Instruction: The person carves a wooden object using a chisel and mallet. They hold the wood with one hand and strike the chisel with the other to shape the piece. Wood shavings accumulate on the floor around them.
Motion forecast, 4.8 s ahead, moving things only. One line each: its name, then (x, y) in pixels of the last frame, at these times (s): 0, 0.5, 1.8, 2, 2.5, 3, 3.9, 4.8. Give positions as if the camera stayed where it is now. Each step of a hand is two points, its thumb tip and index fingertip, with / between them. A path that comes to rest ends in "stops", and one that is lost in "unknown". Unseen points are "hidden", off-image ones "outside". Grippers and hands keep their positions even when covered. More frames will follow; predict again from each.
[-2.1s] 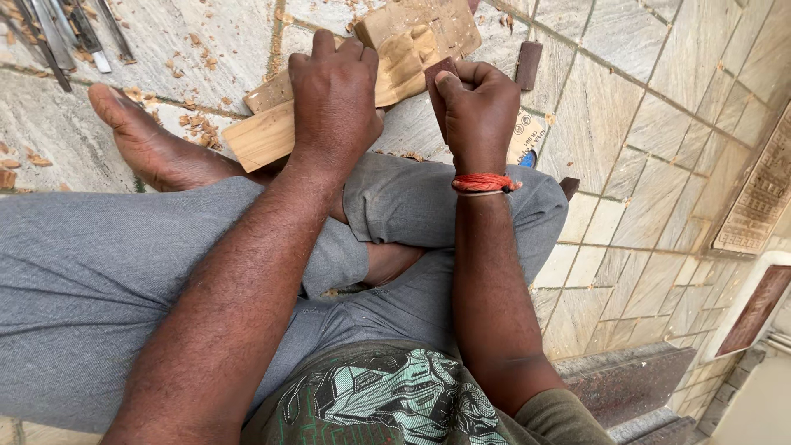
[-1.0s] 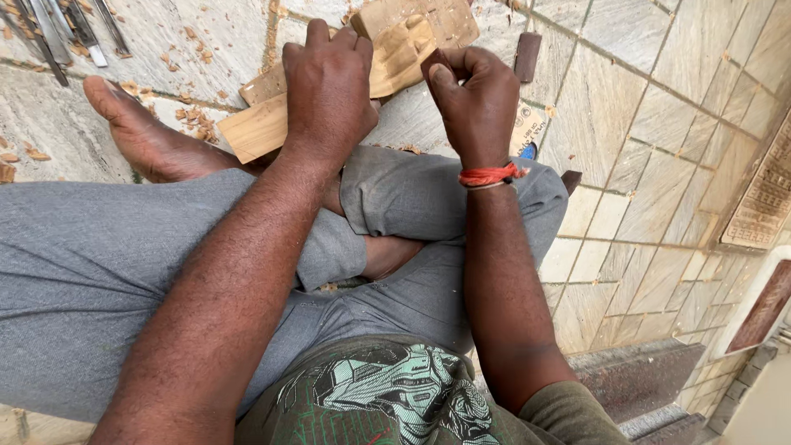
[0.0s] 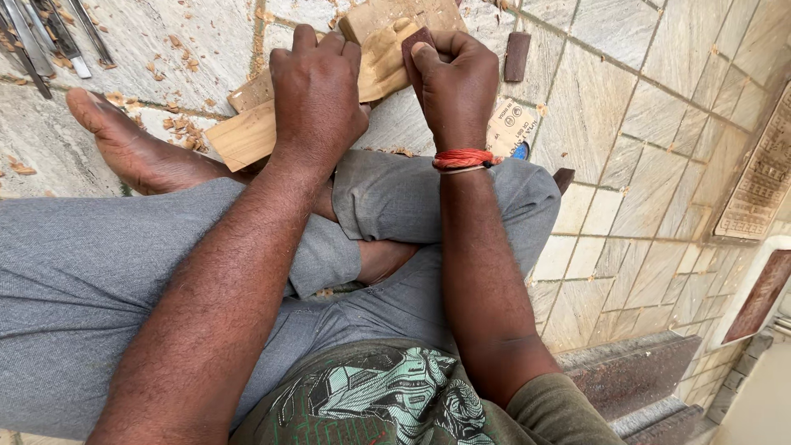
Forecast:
carved wooden lion-paw leg: (316, 99) (320, 94) (314, 98) (314, 98) (315, 95) (324, 90) (358, 42) (340, 35)
small folded brown sandpaper piece: (415, 49) (416, 47) (391, 56) (389, 58) (444, 49) (422, 41) outside outside
left hand: (349, 101)/(346, 55) (347, 97)/(345, 56) (349, 98)/(342, 54) (350, 99)/(343, 52) (349, 100)/(341, 52) (349, 85)/(343, 50) (375, 55)/outside (346, 49)/outside
right hand: (421, 44)/(421, 41) (422, 47)/(424, 31) (398, 58)/(398, 43) (397, 54)/(399, 41) (438, 58)/(451, 28) (411, 41)/(419, 11) (399, 2)/outside outside

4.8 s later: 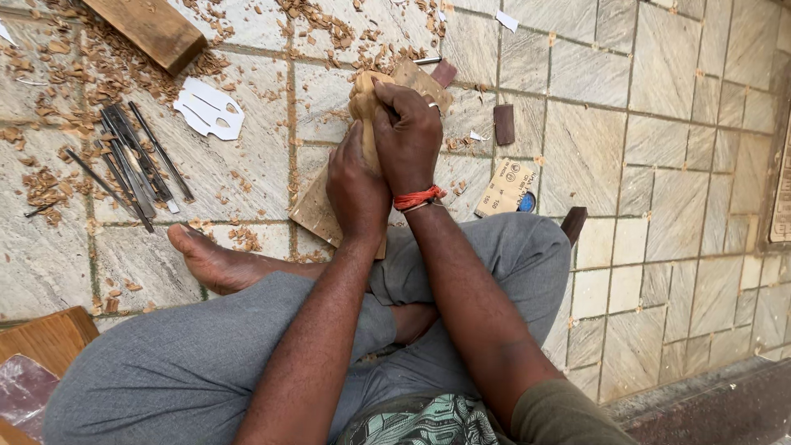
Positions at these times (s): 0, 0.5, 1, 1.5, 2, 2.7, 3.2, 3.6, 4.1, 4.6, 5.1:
carved wooden lion-paw leg: (367, 148) (375, 153) (371, 159) (372, 164) (361, 155) stops
small folded brown sandpaper piece: (381, 94) (397, 101) (393, 118) (391, 157) (400, 174) (384, 163) (382, 166) (381, 164) (380, 156) (385, 141) (384, 165)
left hand: (372, 157)/(356, 127) (395, 161)/(357, 129) (392, 166)/(340, 119) (392, 173)/(328, 126) (368, 229)/(323, 176) (376, 203)/(333, 162) stops
right hand: (381, 111)/(381, 95) (400, 116)/(402, 94) (403, 133)/(401, 113) (400, 163)/(392, 146) (414, 172)/(409, 160) (382, 166)/(395, 162) (375, 168)/(385, 169) (374, 166)/(384, 167) (379, 160)/(392, 166) (379, 144)/(393, 149) (380, 167)/(392, 170)

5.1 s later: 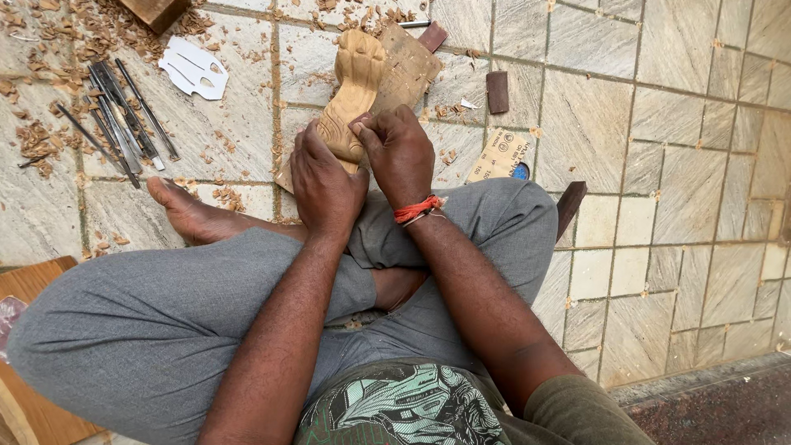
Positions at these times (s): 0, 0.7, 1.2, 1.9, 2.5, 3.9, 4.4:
carved wooden lion-paw leg: (344, 114) (345, 123) (346, 124) (344, 125) (349, 129) (333, 115) (333, 118)
small folded brown sandpaper piece: (360, 121) (362, 129) (370, 135) (363, 123) (356, 113) (340, 123) (335, 116)
left hand: (359, 161)/(313, 121) (361, 162)/(314, 127) (365, 168)/(315, 130) (360, 171)/(315, 130) (362, 184)/(315, 127) (347, 178)/(300, 135) (366, 187)/(301, 138)
right hand: (355, 123)/(369, 127) (355, 129)/(368, 131) (362, 148)/(370, 127) (356, 130)/(367, 120) (352, 113)/(360, 96) (328, 129)/(329, 119) (330, 129)/(329, 117)

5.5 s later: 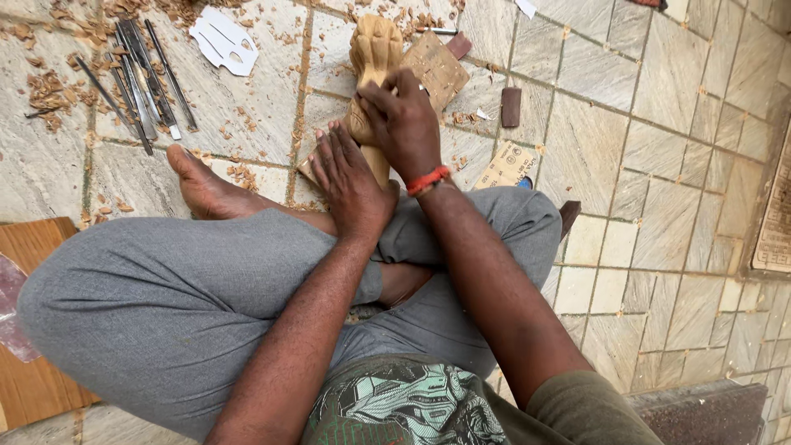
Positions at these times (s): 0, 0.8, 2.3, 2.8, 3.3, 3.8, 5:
small folded brown sandpaper piece: (366, 94) (391, 110) (394, 115) (390, 115) (380, 123) (371, 112) (364, 86)
left hand: (387, 179)/(336, 126) (385, 182)/(337, 124) (380, 175)/(342, 122) (378, 175)/(342, 124) (380, 188)/(336, 130) (372, 186)/(351, 142) (380, 181)/(340, 138)
right hand: (364, 104)/(364, 92) (394, 115)/(396, 105) (391, 118)/(396, 110) (391, 120)/(394, 113) (382, 137)/(387, 114) (378, 129)/(384, 103) (361, 96)/(358, 73)

